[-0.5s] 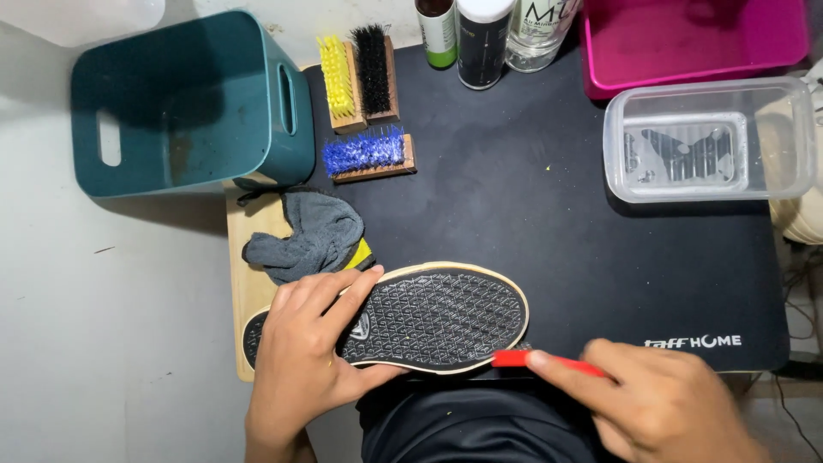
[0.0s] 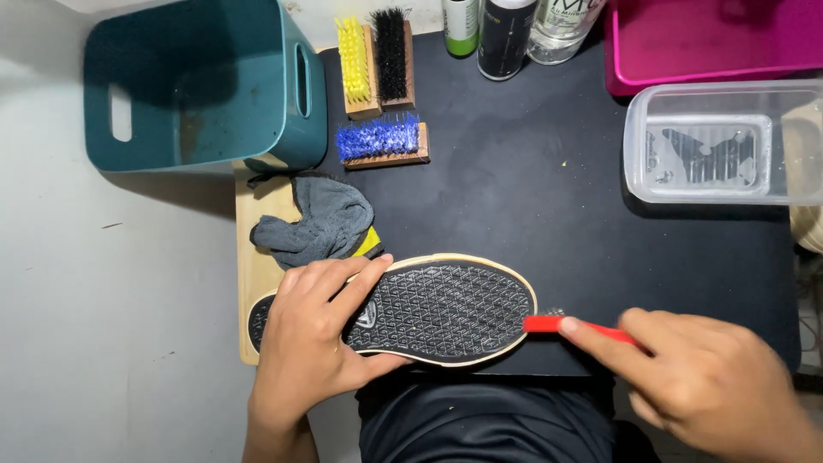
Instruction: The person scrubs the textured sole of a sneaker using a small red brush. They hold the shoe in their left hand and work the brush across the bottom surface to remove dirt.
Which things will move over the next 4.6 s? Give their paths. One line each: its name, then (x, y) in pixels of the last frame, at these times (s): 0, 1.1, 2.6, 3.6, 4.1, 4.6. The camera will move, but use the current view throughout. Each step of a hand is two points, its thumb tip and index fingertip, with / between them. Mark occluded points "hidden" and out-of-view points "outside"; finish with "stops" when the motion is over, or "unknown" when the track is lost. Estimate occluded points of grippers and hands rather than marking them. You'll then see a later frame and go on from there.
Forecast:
black-soled sneaker: (399, 313) (395, 312) (397, 315) (361, 339) (366, 366) (368, 371)
small red brush: (576, 328) (485, 327) (515, 311) (578, 288) (464, 375) (562, 347)
left hand: (420, 350)/(389, 261) (418, 351)/(384, 258) (417, 349)/(385, 264) (305, 362)/(247, 310) (349, 436)/(259, 361) (343, 439)/(258, 358)
right hand: (642, 362)/(567, 320) (523, 335)/(478, 320) (568, 335)/(507, 303) (595, 315)/(575, 299) (488, 375)/(449, 361) (610, 369)/(550, 326)

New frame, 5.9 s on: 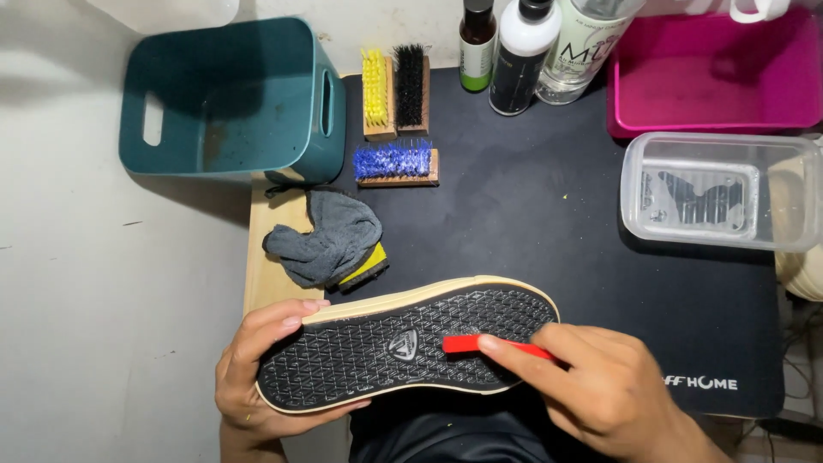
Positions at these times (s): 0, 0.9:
small red brush: (495, 346) (580, 345)
left hand: (368, 402)/(297, 320) (360, 377)/(306, 301)
right hand: (536, 363)/(489, 337) (625, 369)/(572, 334)

